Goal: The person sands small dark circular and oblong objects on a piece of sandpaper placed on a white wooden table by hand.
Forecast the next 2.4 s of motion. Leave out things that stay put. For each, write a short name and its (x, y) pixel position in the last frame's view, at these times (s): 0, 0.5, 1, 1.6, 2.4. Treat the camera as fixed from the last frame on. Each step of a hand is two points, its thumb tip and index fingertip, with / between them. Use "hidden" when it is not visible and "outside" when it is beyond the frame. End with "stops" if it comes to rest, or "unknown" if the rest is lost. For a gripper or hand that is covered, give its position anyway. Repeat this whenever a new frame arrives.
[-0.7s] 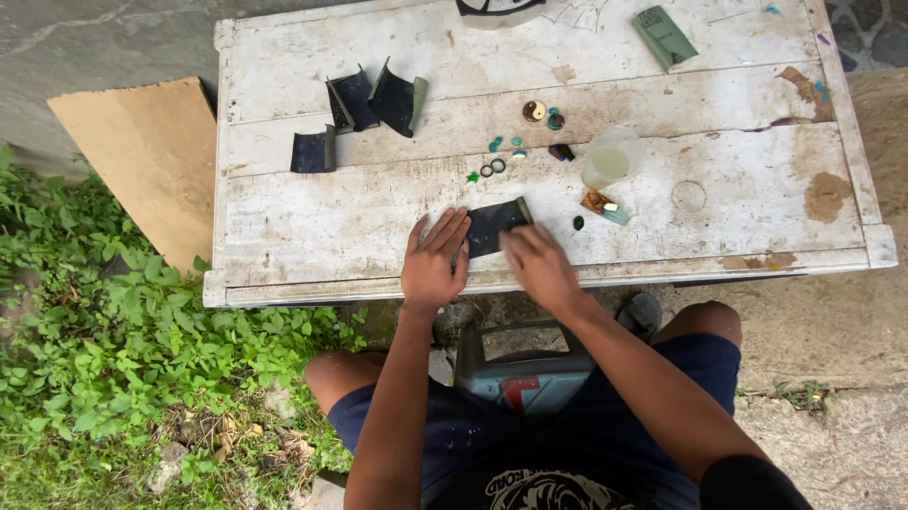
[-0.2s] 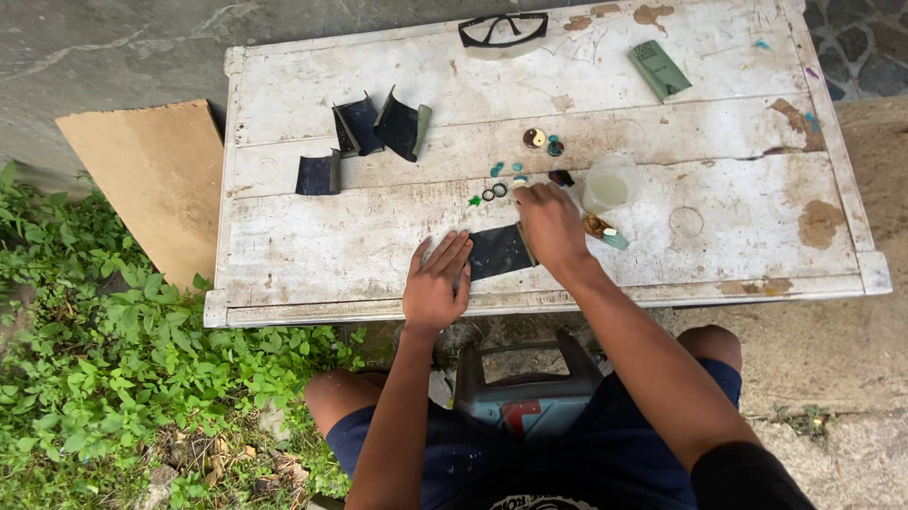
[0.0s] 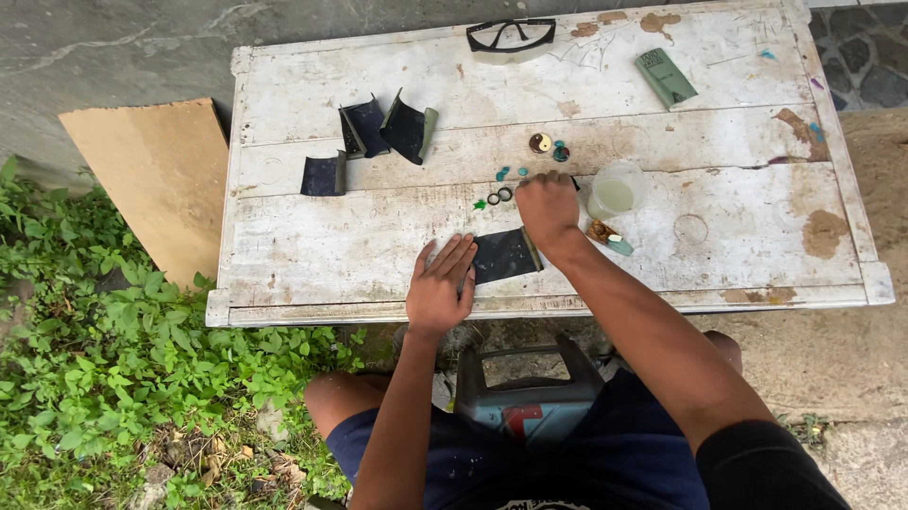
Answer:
right hand: (534, 192)/(537, 193) (544, 199)/(549, 208) (520, 196)/(517, 180) (504, 206)/(502, 190) (477, 208)/(478, 199)

